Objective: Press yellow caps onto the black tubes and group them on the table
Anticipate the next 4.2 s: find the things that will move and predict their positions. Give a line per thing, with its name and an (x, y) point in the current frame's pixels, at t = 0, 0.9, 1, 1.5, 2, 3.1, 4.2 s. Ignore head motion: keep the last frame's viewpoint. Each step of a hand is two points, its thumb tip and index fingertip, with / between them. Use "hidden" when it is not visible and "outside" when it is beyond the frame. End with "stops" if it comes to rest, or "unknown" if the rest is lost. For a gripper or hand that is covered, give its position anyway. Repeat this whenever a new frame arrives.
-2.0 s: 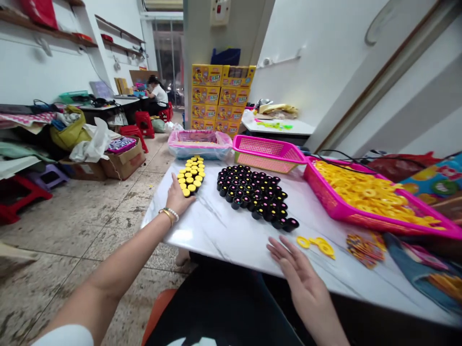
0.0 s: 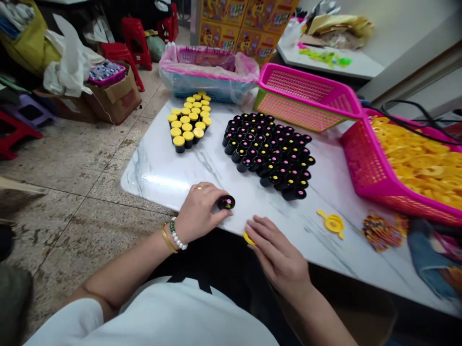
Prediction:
black tube: (226, 203) (224, 211) (223, 210) (221, 211) (220, 209) (222, 210) (221, 214)
yellow ring cap: (248, 237) (229, 208) (230, 208) (227, 207) (232, 204) (231, 211) (230, 212)
left hand: (229, 211)/(229, 200) (230, 216)/(226, 210) (229, 216)/(225, 211) (235, 219)/(234, 212) (230, 218)/(232, 210) (231, 221)/(234, 215) (236, 219)/(233, 207)
right hand: (256, 243)/(245, 229) (224, 201)/(231, 205) (224, 202)/(231, 204) (224, 205)/(231, 206) (220, 206)/(226, 201) (234, 207)/(237, 205) (240, 203)/(239, 200)

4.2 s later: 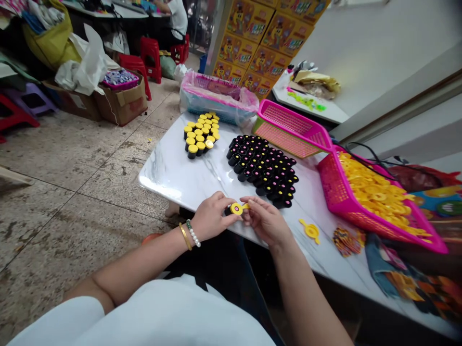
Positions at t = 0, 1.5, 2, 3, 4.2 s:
black tube: (229, 210) (199, 157) stops
yellow ring cap: (237, 209) (201, 154) stops
yellow ring cap: (311, 231) (311, 231) (293, 222) (250, 203) (240, 202)
left hand: (241, 215)/(238, 206) (214, 171)/(208, 170) (245, 182)/(240, 172) (238, 207)/(238, 200) (241, 210)/(236, 205)
right hand: (246, 201)/(243, 200) (340, 241)/(335, 241) (284, 228)/(288, 220) (252, 199)/(249, 198) (237, 197)/(241, 201)

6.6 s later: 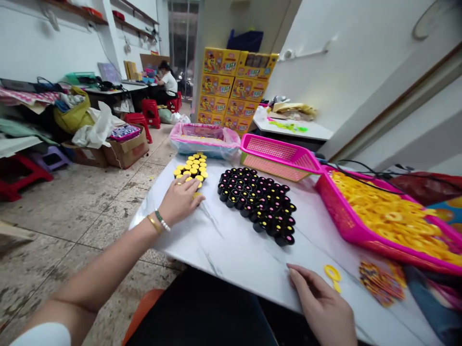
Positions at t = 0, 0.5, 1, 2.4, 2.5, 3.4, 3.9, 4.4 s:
black tube: (287, 239) (287, 239) (287, 245) (234, 255) (233, 255) (233, 256) (237, 252) (239, 259)
yellow ring cap: (333, 274) (333, 274) (333, 274) (244, 254) (243, 254) (243, 253) (244, 249) (242, 253)
left hand: (202, 197)/(201, 186) (205, 190)/(202, 187) (254, 267)/(255, 242) (239, 262)/(235, 252) (240, 262)/(235, 253) (241, 262)/(233, 260) (244, 257)/(239, 246) (239, 262)/(238, 253)
right hand: (292, 272)/(290, 270) (297, 267)/(292, 265) (286, 248)/(294, 244) (236, 250)/(242, 250) (237, 248)/(243, 249) (235, 246)/(243, 251) (239, 242)/(242, 247) (235, 251)/(236, 249)

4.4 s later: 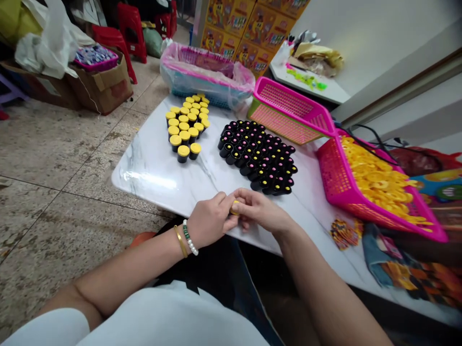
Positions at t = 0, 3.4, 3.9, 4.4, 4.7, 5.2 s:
black tube: (232, 210) (175, 149) stops
yellow ring cap: (235, 206) (175, 145) stops
handful of yellow ring caps: hidden hidden (432, 160) (348, 192) (305, 197) (304, 203)
right hand: (234, 204)/(233, 202) (371, 166)/(378, 162) (416, 156)/(422, 157) (335, 181)/(342, 168) (299, 190)/(308, 176) (313, 190)/(311, 168)

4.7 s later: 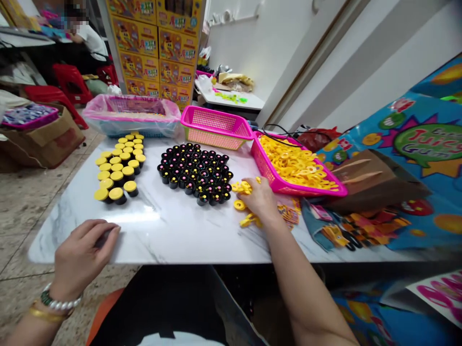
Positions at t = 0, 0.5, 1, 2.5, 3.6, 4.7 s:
yellow ring cap: hidden hidden hidden (217, 215) (171, 233) (173, 234)
left hand: (115, 229)/(115, 227) (185, 218)/(181, 213) (206, 204)/(197, 201) (175, 237)/(170, 227) (176, 241)/(174, 233) (179, 241)/(179, 241)
right hand: (239, 194)/(242, 180) (244, 192)/(237, 175) (253, 195)/(244, 185) (235, 231)/(236, 231) (175, 230)/(185, 232) (167, 230)/(178, 229)

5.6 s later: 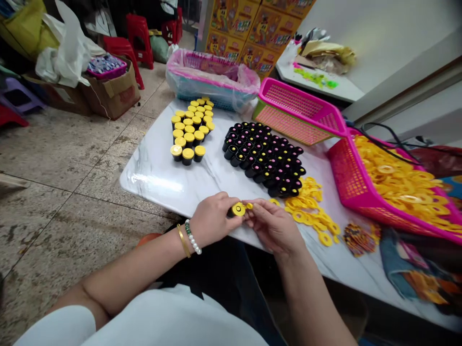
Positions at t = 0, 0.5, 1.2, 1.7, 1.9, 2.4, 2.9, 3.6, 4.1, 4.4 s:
black tube: (231, 211) (231, 207) (198, 151) stops
yellow ring cap: (239, 209) (236, 205) (199, 147) stops
yellow ring cap: (274, 203) (274, 203) (274, 203) (274, 203) (274, 203) (278, 203) (252, 219) (258, 201) (241, 200) (243, 203)
left hand: (242, 216)/(242, 212) (232, 215)/(232, 188) (195, 165)/(190, 163) (173, 154)/(173, 145) (170, 144)/(167, 125) (224, 172)/(223, 141) (258, 171)/(258, 172) (237, 206)/(239, 198) (239, 202)/(237, 210) (245, 197)/(239, 210)
right hand: (250, 206)/(248, 206) (231, 199)/(231, 198) (200, 144)/(203, 148) (183, 162)/(183, 157) (182, 170)/(183, 167) (278, 221)/(284, 210) (263, 224)/(264, 225) (252, 207)/(254, 194) (239, 204)/(237, 193) (239, 205)/(237, 192)

